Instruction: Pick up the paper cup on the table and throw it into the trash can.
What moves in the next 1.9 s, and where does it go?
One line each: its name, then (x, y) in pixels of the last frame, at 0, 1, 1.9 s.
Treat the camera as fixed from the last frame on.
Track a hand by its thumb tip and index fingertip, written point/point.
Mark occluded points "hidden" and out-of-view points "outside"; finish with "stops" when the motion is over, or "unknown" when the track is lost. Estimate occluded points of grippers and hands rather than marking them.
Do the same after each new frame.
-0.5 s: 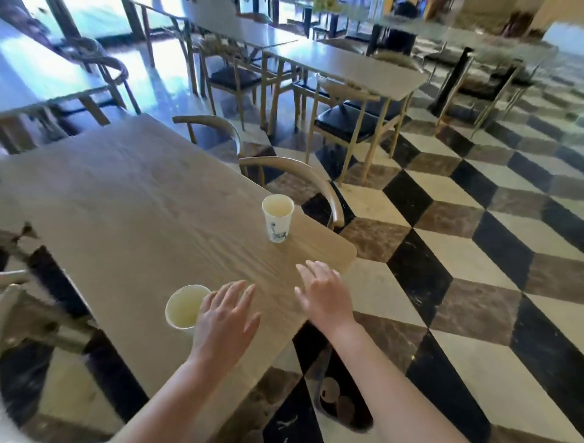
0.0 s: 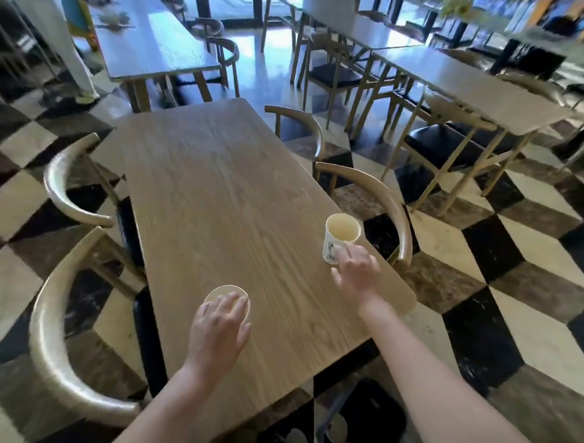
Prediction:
white paper cup: (227, 306) (260, 309) (401, 397)
white paper cup: (340, 237) (344, 271) outside
left hand: (244, 339)/(243, 311) (251, 340)/(259, 330) (384, 414)/(395, 414)
right hand: (334, 271)/(337, 249) (353, 288)/(357, 289) outside

